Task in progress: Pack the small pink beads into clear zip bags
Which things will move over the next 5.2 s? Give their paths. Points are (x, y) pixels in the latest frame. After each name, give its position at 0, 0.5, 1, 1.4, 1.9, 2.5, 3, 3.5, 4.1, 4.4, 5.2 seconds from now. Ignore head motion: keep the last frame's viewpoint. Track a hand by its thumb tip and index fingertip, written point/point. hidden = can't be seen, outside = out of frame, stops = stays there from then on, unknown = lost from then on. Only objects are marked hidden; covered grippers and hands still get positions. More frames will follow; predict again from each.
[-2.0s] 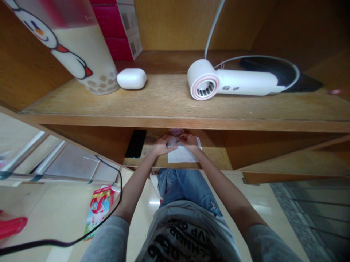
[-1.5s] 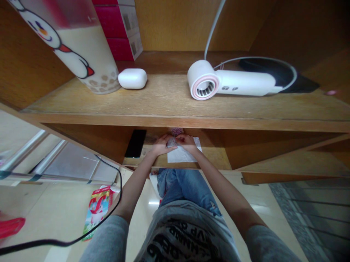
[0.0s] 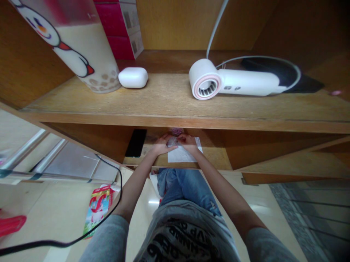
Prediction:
small clear zip bag: (172, 141) (173, 141) (173, 141) (173, 141) (173, 142) (174, 137) (180, 136) (182, 143) (182, 146) (182, 147) (184, 150)
left hand: (177, 147)/(174, 138) (177, 147)/(173, 138) (176, 147)/(173, 138) (176, 147)/(173, 138) (177, 147)/(174, 138) (176, 148)/(171, 131) (176, 145)/(173, 135) (177, 140)/(177, 141) (178, 142)/(176, 145) (177, 142)/(177, 142) (181, 143)/(180, 143)
right hand: (178, 139)/(177, 140) (180, 140)/(180, 140) (180, 142)/(178, 141) (180, 141)/(179, 141) (176, 141)/(176, 142) (179, 140)/(178, 140) (188, 135)/(185, 134) (189, 141)/(191, 130) (189, 143)/(187, 143) stops

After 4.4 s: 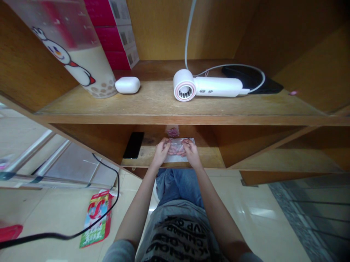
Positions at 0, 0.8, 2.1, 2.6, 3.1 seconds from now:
left hand: (172, 142)/(171, 142) (175, 143)/(174, 143) (169, 137)/(171, 140) (158, 133)/(161, 138) (158, 134)/(160, 138)

